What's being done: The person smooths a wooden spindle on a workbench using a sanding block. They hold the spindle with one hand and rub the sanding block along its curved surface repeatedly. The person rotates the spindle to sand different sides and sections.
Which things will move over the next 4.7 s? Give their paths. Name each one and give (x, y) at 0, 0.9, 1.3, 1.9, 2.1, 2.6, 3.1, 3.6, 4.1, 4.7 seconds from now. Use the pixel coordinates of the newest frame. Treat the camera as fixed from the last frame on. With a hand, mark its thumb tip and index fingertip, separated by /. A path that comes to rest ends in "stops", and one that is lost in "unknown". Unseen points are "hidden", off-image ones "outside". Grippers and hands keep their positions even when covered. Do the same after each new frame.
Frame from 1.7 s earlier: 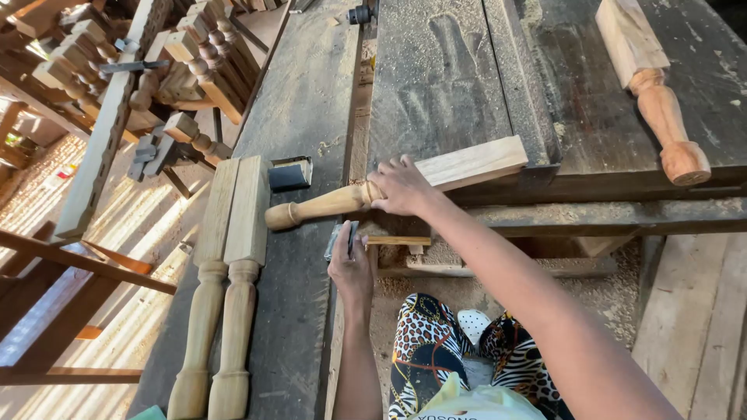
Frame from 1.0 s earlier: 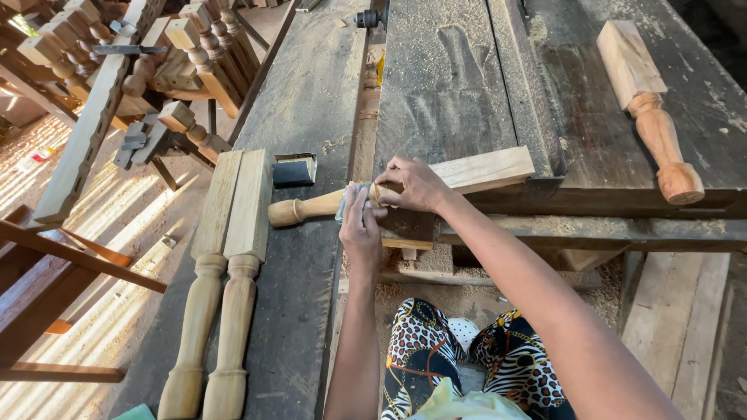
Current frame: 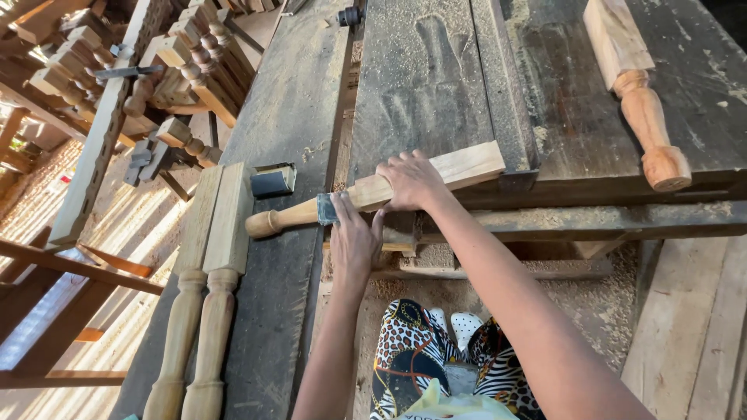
folded blue-gray sandpaper: (330, 209) (334, 226) (328, 277) (332, 274) (319, 277) (311, 261) (325, 218) (351, 196) (343, 203) (340, 203)
left hand: (380, 211)/(340, 195) (382, 224)/(343, 210) (344, 285)/(339, 270) (344, 288)/(316, 265) (334, 283)/(289, 271) (327, 268)/(271, 262) (336, 224)/(272, 215) (353, 211)/(292, 194) (349, 203)/(352, 210) (349, 200)/(359, 211)
right hand: (378, 222)/(387, 177) (382, 222)/(385, 177) (368, 216)/(361, 173) (347, 214)/(351, 196) (350, 206)/(352, 197) (367, 221)/(359, 192) (364, 212)/(362, 190) (358, 184)/(351, 176) (385, 212)/(379, 160) (391, 221)/(385, 175)

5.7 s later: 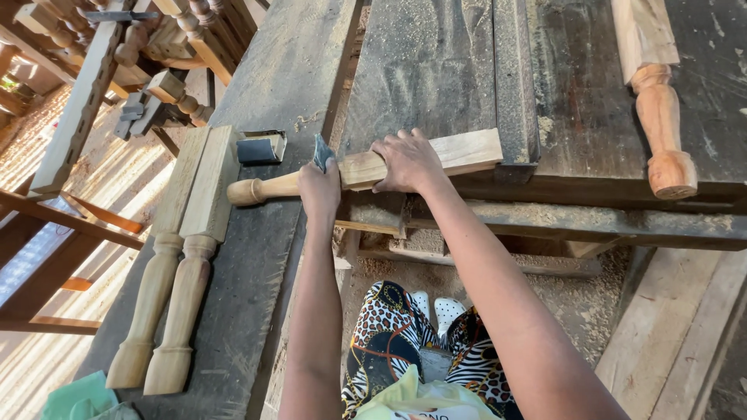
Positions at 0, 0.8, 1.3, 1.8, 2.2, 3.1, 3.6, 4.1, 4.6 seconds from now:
folded blue-gray sandpaper: (323, 155) (325, 178) (325, 155) (325, 146) (323, 161) (327, 171) (327, 160) (327, 166) (323, 171)
left hand: (330, 159)/(323, 176) (332, 181)/(328, 184) (331, 163)/(326, 171) (332, 154)/(326, 166) (332, 165)/(332, 181) (334, 175)/(339, 190) (334, 167)/(329, 184) (334, 173)/(332, 181) (333, 173)/(339, 183)
right hand: (373, 199)/(375, 150) (374, 198)/(378, 154) (373, 196)/(379, 149) (373, 193)/(376, 147) (378, 186)/(376, 142) (395, 178)/(373, 147) stops

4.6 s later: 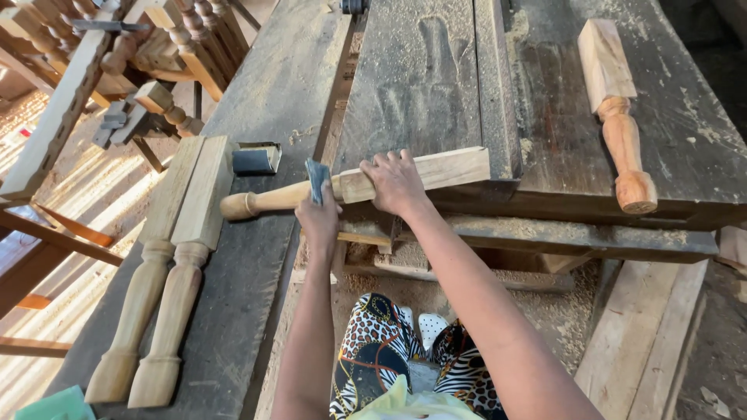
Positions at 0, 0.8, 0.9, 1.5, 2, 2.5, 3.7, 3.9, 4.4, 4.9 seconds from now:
folded blue-gray sandpaper: (317, 182) (326, 192) (321, 172) (323, 198) (322, 181) (307, 175) (327, 179) (327, 181) (328, 187) (322, 188)
left hand: (327, 183)/(332, 194) (332, 194)/(327, 195) (329, 177)/(327, 188) (331, 197)/(338, 206) (330, 183)/(334, 192) (320, 180)/(331, 192) (336, 179)/(351, 196) (336, 184)/(345, 189) (335, 187)/(343, 194) (329, 187)/(338, 198)
right hand: (382, 192)/(363, 161) (381, 193)/(364, 162) (383, 193)/(363, 163) (390, 190)/(360, 154) (384, 205)/(365, 162) (380, 209)/(365, 162) (383, 204)/(368, 163) stops

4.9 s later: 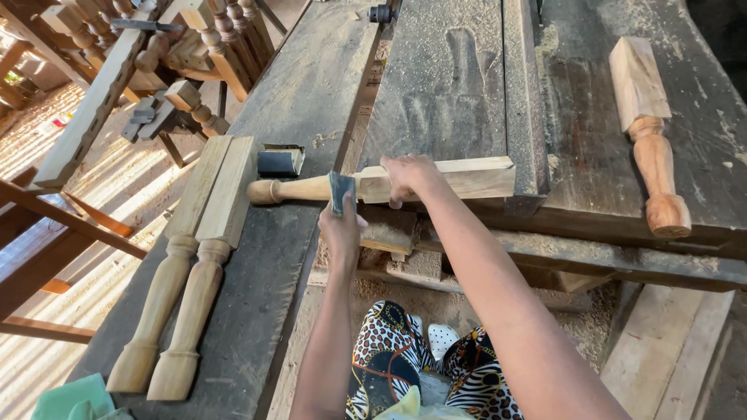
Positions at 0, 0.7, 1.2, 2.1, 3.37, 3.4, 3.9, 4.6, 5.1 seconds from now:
folded blue-gray sandpaper: (341, 192) (341, 173) (339, 175) (347, 175) (347, 177) (348, 170) (348, 170) (343, 162) (342, 173)
left hand: (348, 192)/(356, 203) (347, 173)/(356, 183) (346, 172)/(354, 188) (352, 178)/(360, 183) (353, 178)/(363, 200) (354, 174)/(363, 196) (352, 173)/(361, 187) (350, 163)/(360, 186) (348, 174)/(358, 200)

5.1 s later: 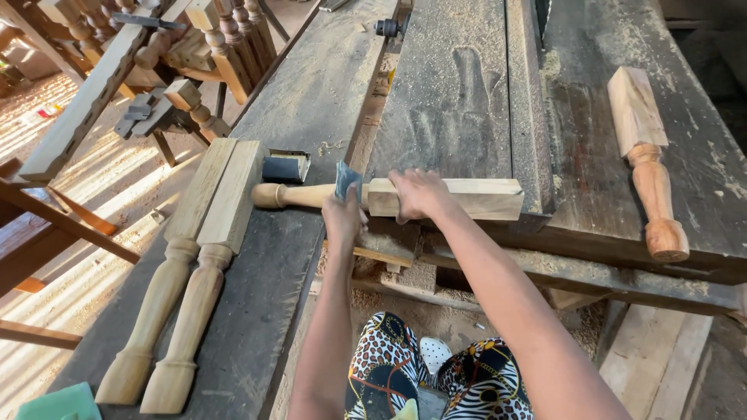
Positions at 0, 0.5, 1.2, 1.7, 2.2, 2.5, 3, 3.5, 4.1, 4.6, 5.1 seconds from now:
pale turned wooden spindle: (386, 197) (386, 201) (386, 204) (384, 203) (382, 200) (383, 202) (383, 199) (377, 204) (375, 204) stops
folded blue-gray sandpaper: (348, 182) (348, 189) (356, 188) (351, 181) (350, 216) (352, 180) (349, 185) (352, 205) (349, 189) (354, 194) (355, 209)
left hand: (354, 183)/(362, 209) (355, 193)/(364, 206) (360, 191)/(360, 196) (357, 186)/(356, 206) (354, 216)/(347, 202) (356, 187)/(346, 199) (359, 190)/(353, 199) (363, 207)/(357, 208) (357, 194)/(346, 207) (362, 199)/(354, 204) (363, 209)/(364, 208)
right hand: (401, 225)/(396, 177) (408, 224)/(393, 180) (409, 225)/(393, 181) (411, 221)/(393, 186) (402, 227)/(394, 179) (401, 233)/(397, 195) (403, 225)/(399, 175) (408, 218)/(394, 185) (393, 231)/(393, 185) (398, 231)/(392, 180) (400, 234)/(395, 188)

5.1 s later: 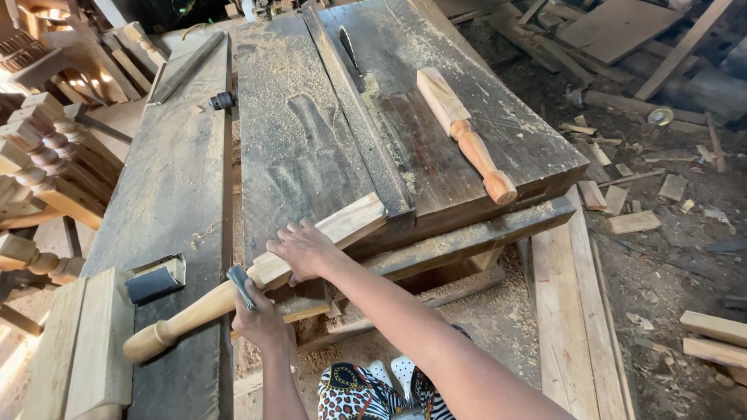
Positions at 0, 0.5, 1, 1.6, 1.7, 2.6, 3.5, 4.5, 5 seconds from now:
folded blue-gray sandpaper: (242, 286) (246, 290) (245, 287) (247, 285) (251, 291) (238, 252) (241, 253) (258, 289) (252, 282)
left hand: (249, 282)/(251, 280) (253, 285)/(244, 276) (253, 285)/(248, 278) (252, 281)/(241, 277) (255, 286)/(241, 280) (248, 263)/(239, 275) (252, 270)/(243, 278) (267, 293)/(246, 280) (258, 286)/(242, 281)

